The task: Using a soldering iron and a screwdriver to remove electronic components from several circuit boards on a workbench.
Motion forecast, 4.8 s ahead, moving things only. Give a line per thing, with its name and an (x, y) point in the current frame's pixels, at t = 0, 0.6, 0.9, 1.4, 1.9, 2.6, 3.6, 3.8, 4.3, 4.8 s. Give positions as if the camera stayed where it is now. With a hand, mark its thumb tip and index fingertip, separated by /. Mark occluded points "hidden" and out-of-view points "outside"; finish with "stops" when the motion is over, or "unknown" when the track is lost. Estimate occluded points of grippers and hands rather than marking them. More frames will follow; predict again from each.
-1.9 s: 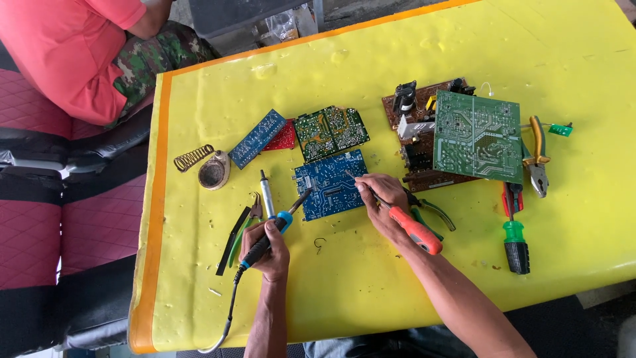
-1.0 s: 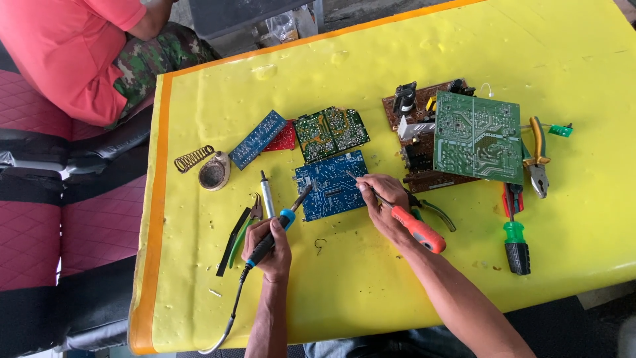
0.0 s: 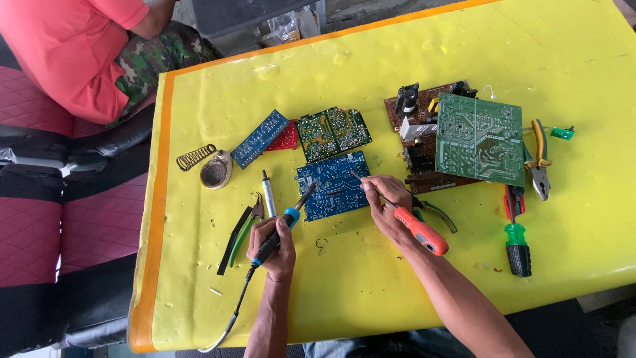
left hand: (279, 220)/(281, 223) (279, 219)/(280, 223) (282, 221)/(282, 224) (285, 225)/(287, 226) (292, 224)/(292, 225) (293, 223)/(294, 223) (287, 218)/(287, 220) stops
right hand: (366, 183)/(360, 182) (367, 185)/(363, 186) (368, 186)/(362, 185) (362, 189)/(359, 191) (356, 195)/(353, 196) (360, 189)/(357, 190) (361, 187)/(358, 187) (361, 187)/(357, 188) (364, 185)/(360, 182) (359, 189)/(354, 183)

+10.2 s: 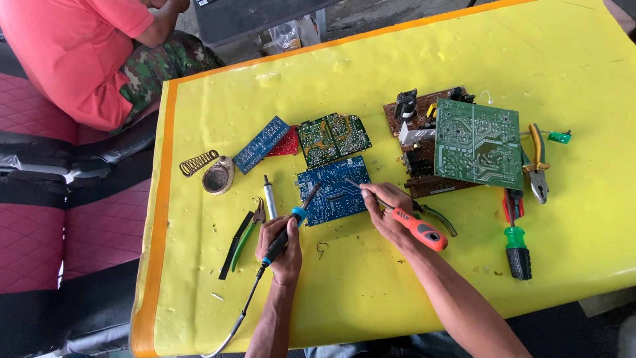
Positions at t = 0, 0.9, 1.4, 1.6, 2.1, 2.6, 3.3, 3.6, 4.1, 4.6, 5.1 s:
blue and black soldering iron: (287, 229) (287, 231) (283, 231) (283, 230) (278, 232) (275, 232) (274, 233) (275, 233) (277, 233) (282, 234) (282, 234)
orange-handled screwdriver: (399, 214) (402, 213) (402, 218) (398, 217) (393, 218) (395, 216) (393, 218) (392, 219) (398, 215) (385, 223) (405, 205)
left hand: (292, 221)/(288, 220) (292, 222)/(289, 223) (286, 222)/(284, 223) (286, 221)/(284, 222) (276, 224)/(277, 228) (272, 224)/(274, 230) (272, 224)/(273, 228) (274, 224)/(274, 227) (275, 224)/(276, 228) (282, 223)/(282, 225) (283, 224)/(283, 226)

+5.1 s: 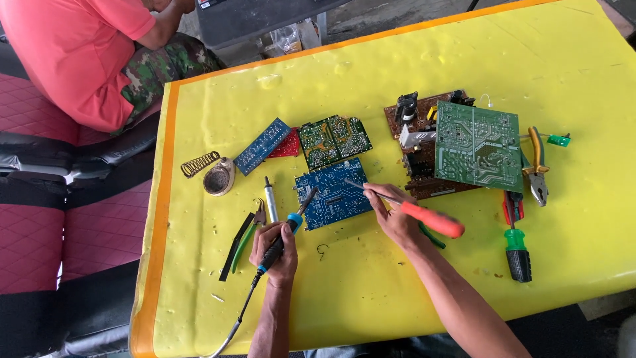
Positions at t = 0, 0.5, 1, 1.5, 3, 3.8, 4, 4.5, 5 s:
orange-handled screwdriver: (405, 207) (404, 211) (400, 216) (398, 218) (394, 218) (393, 220) (395, 218) (394, 222) (391, 223)
right hand: (368, 192)/(362, 186) (367, 194)/(363, 192) (363, 196)/(360, 194) (366, 193)/(362, 191) (362, 195)/(358, 191) (359, 198)/(357, 194) (362, 194)/(359, 190) (359, 201)/(357, 190) (358, 203)/(355, 192)

